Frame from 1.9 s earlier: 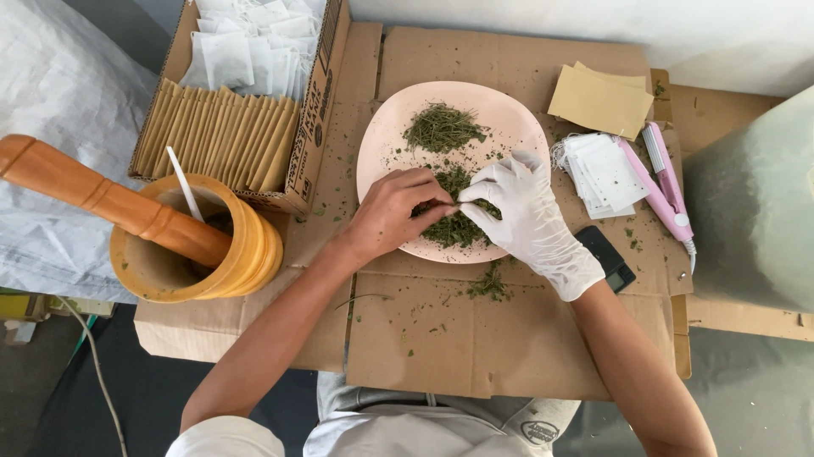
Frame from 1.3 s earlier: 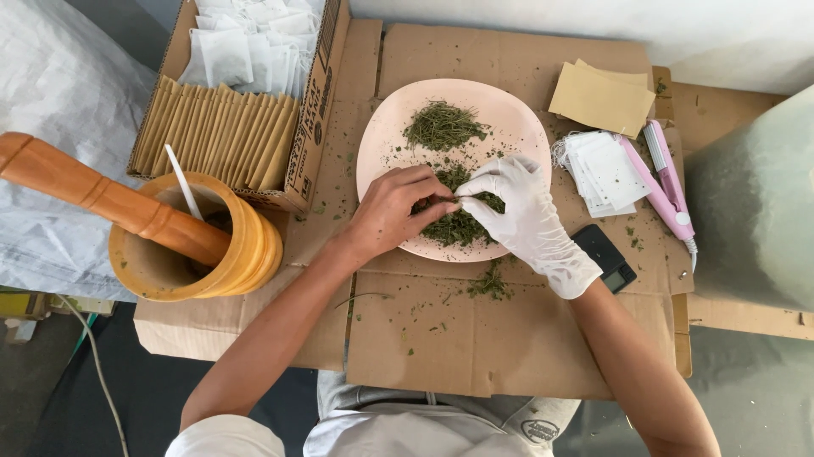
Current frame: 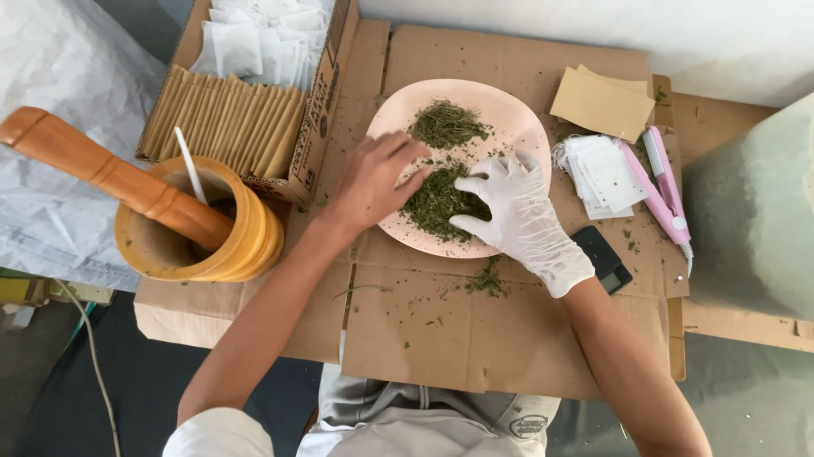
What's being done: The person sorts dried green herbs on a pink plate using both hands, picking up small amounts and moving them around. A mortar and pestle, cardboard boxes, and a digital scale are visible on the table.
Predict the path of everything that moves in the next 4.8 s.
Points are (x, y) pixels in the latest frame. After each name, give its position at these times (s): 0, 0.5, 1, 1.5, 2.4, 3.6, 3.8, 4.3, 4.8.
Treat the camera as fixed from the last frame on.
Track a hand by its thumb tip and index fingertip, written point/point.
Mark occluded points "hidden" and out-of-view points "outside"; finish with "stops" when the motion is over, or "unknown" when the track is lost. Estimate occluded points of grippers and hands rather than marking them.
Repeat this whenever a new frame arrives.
pile of crumbled dried green herb leaves: (444, 204) (452, 208) (455, 210) (461, 204) (454, 206) (461, 204) stops
left hand: (424, 166)/(429, 156) (424, 183)/(429, 177) (422, 186)/(429, 179) (434, 188)/(438, 183) (432, 173)/(436, 175) (444, 183)/(450, 171) stops
right hand: (451, 219)/(452, 185) (481, 182)/(469, 179) (481, 178)/(470, 173) (480, 177)/(484, 164) (473, 164)/(482, 159) (482, 190)/(475, 169) (486, 209)/(494, 185) (489, 187)/(482, 178) (482, 189)/(484, 182)

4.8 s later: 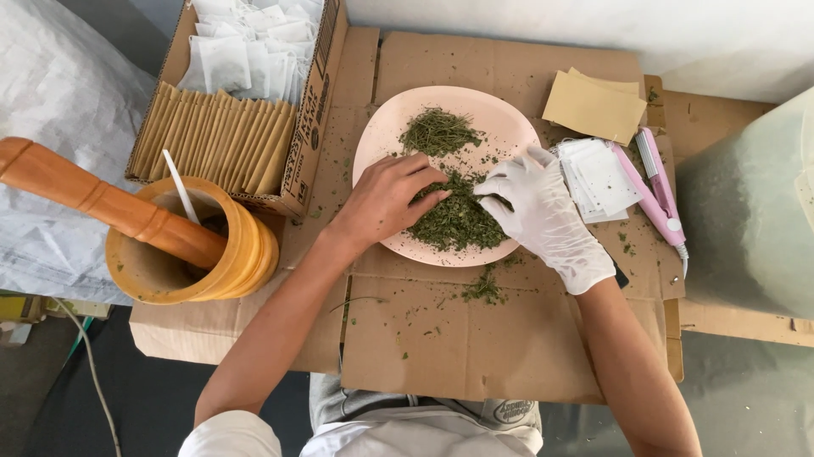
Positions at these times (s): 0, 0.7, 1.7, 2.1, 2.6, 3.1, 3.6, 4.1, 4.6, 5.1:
pile of crumbled dried green herb leaves: (457, 215) (450, 217) (446, 217) (448, 219) (450, 220) (443, 215) (437, 213) (429, 213) (438, 214) (452, 210)
left hand: (440, 191)/(445, 180) (436, 182)/(440, 171) (436, 188)/(442, 183) (442, 198)/(446, 197) (440, 200)/(445, 198) (424, 126)/(426, 128) (413, 167)/(418, 160) (413, 184)/(418, 180) (411, 185)/(416, 182) (415, 210)/(417, 201)
right hand: (478, 200)/(480, 193) (466, 198)/(454, 187) (459, 204)/(459, 201) (461, 197)/(459, 195) (460, 197)/(462, 197) (466, 196)/(468, 195) (452, 221)/(448, 205) (433, 231)/(432, 201) (460, 203)/(453, 196) (470, 224)/(481, 193)

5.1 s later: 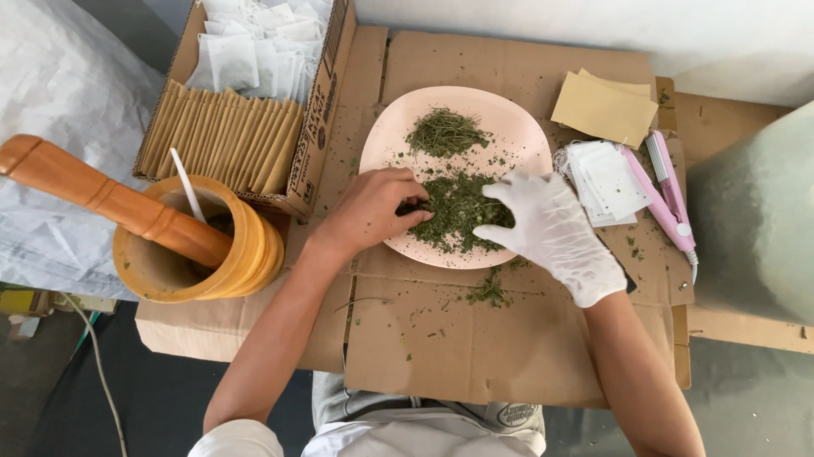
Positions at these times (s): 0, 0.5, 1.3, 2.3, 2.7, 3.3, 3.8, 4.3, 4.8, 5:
left hand: (422, 211)/(424, 202) (427, 213)/(431, 200) (431, 213)/(436, 201) (441, 205)/(444, 208) (430, 181)/(429, 186) (442, 119)/(443, 112) (432, 214)/(436, 196) (437, 209)/(437, 209) (435, 200)/(434, 198) (433, 197)/(432, 195)
right hand: (476, 226)/(488, 195) (455, 214)/(452, 195) (449, 207)/(449, 204) (459, 204)/(458, 199) (476, 182)/(474, 178) (485, 190)/(481, 182) (459, 212)/(469, 194) (486, 190)/(470, 185) (505, 192)/(497, 184) (495, 194)/(495, 185)

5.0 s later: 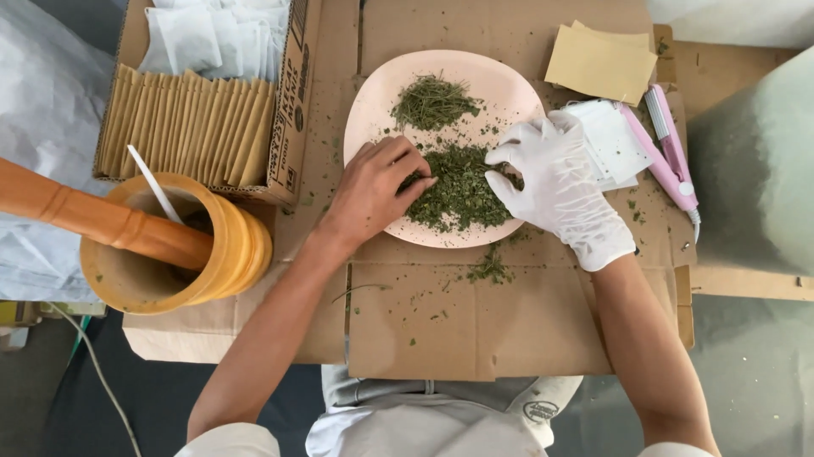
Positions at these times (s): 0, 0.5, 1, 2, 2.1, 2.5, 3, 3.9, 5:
pile of crumbled dried green herb leaves: (458, 188) (466, 198) (469, 201) (458, 193) (461, 194) (465, 191) (459, 199) (451, 200) (445, 195)
left hand: (427, 177)/(426, 175) (459, 185)/(463, 165) (458, 176)/(462, 177) (436, 166)/(439, 147) (440, 166)/(446, 149) (446, 173)/(451, 162) (453, 178)/(457, 164) (418, 94)/(416, 99) (424, 162)/(432, 156)
right hand: (493, 169)/(492, 160) (484, 164)/(485, 162) (480, 172)/(477, 158) (483, 179)/(487, 174) (485, 177)/(481, 174) (491, 162)/(482, 163) (477, 168)/(464, 140) (475, 164)/(468, 155) (462, 190)/(458, 178)

